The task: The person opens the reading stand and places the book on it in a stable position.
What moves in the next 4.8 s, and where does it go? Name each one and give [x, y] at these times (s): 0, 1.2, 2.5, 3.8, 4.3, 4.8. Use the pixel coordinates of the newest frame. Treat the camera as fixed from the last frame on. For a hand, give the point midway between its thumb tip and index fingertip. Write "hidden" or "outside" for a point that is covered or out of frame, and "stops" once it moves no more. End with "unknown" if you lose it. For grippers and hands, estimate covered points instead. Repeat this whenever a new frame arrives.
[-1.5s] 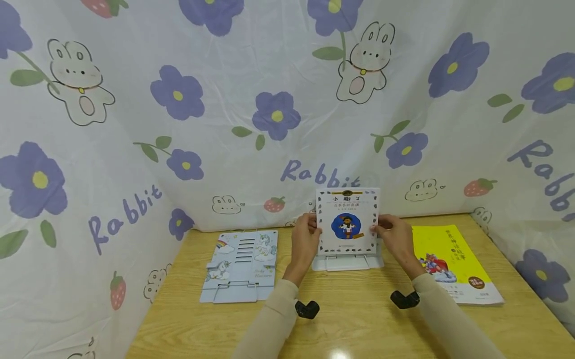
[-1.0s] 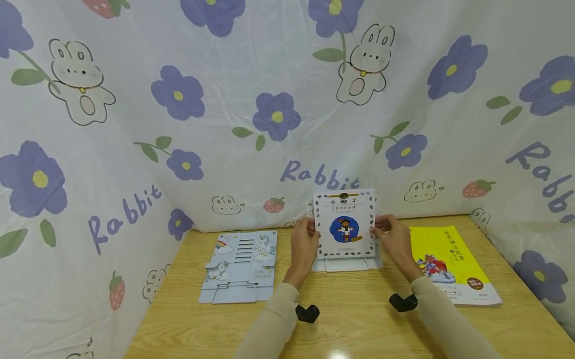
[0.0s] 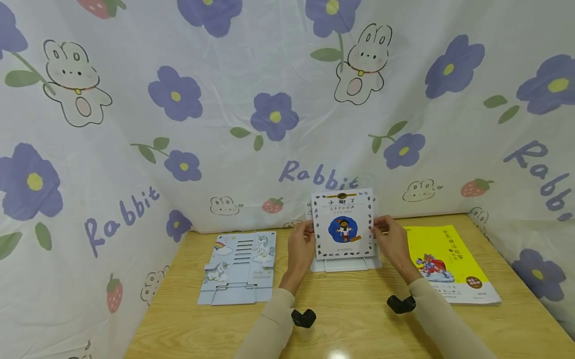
left hand: [305, 227] [245, 237] [197, 256] [208, 256] [208, 251] [209, 246]
right hand: [364, 223] [317, 243] [268, 259] stops

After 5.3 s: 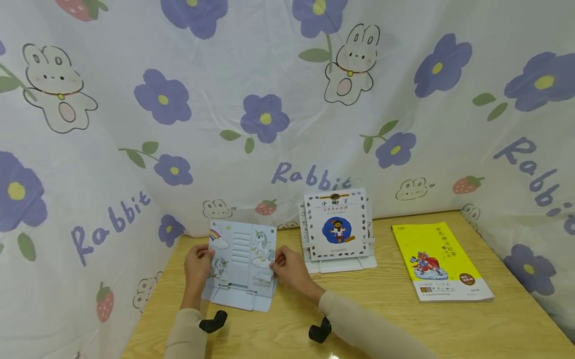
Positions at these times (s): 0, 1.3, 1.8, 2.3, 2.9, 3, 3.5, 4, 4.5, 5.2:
left hand: [205, 246] [213, 230] [217, 224] [219, 224] [223, 244] [225, 247] [230, 253] [234, 256] [229, 256] [220, 257]
right hand: [265, 261] [247, 278] [237, 277] [233, 273] [233, 272] [233, 273] [233, 271] [236, 269] [258, 266] [273, 256]

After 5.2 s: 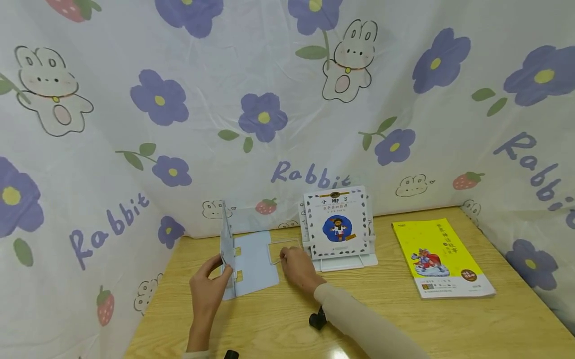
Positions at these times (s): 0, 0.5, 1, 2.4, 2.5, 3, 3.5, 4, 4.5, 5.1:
light blue unicorn reading stand: [237, 259] [237, 260] [238, 260] [239, 259] [239, 259] [245, 258] [251, 256] [254, 256] [258, 256] [260, 256]
left hand: [220, 258] [220, 259] [220, 261] [222, 262] [222, 262] [230, 261] [237, 260] [242, 260] [250, 259] [254, 260]

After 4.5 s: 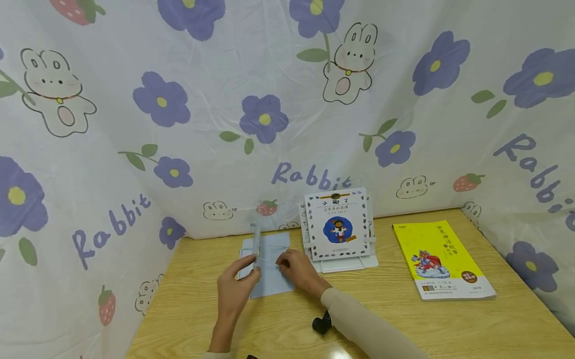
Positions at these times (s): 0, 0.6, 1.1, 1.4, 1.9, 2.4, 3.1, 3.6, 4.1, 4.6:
left hand: [251, 260] [255, 261] [254, 261] [244, 255] [247, 236] [246, 219] [251, 211] [256, 205] [254, 206] [247, 209]
right hand: [271, 262] [272, 262] [274, 261] [276, 265] [272, 274] [260, 283] [251, 277] [252, 272] [253, 272] [257, 271]

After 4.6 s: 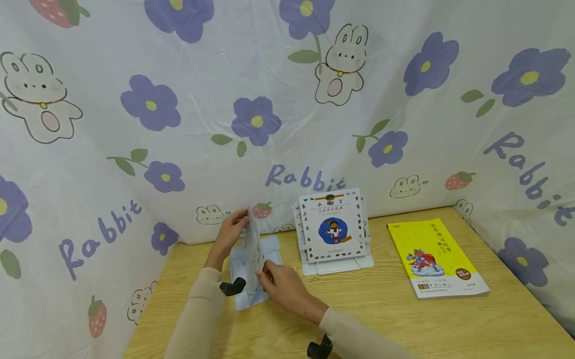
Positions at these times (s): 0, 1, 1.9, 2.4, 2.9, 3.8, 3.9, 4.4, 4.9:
light blue unicorn reading stand: [252, 259] [249, 258] [257, 246] stops
left hand: [241, 213] [223, 221] [216, 226] [215, 228] [214, 229] [211, 227] [213, 227] [242, 229] [285, 237]
right hand: [253, 275] [266, 262] [278, 232] [278, 228] [279, 227] [280, 226] [282, 226] [306, 229] [345, 230]

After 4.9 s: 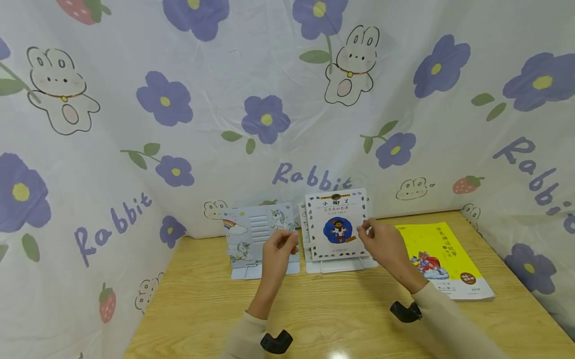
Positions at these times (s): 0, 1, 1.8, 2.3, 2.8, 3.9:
left hand: [290, 234] [382, 266] [404, 277] [402, 276] [408, 275] [397, 272]
right hand: [350, 229] [446, 248] [455, 265] [454, 267] [450, 272] [451, 255]

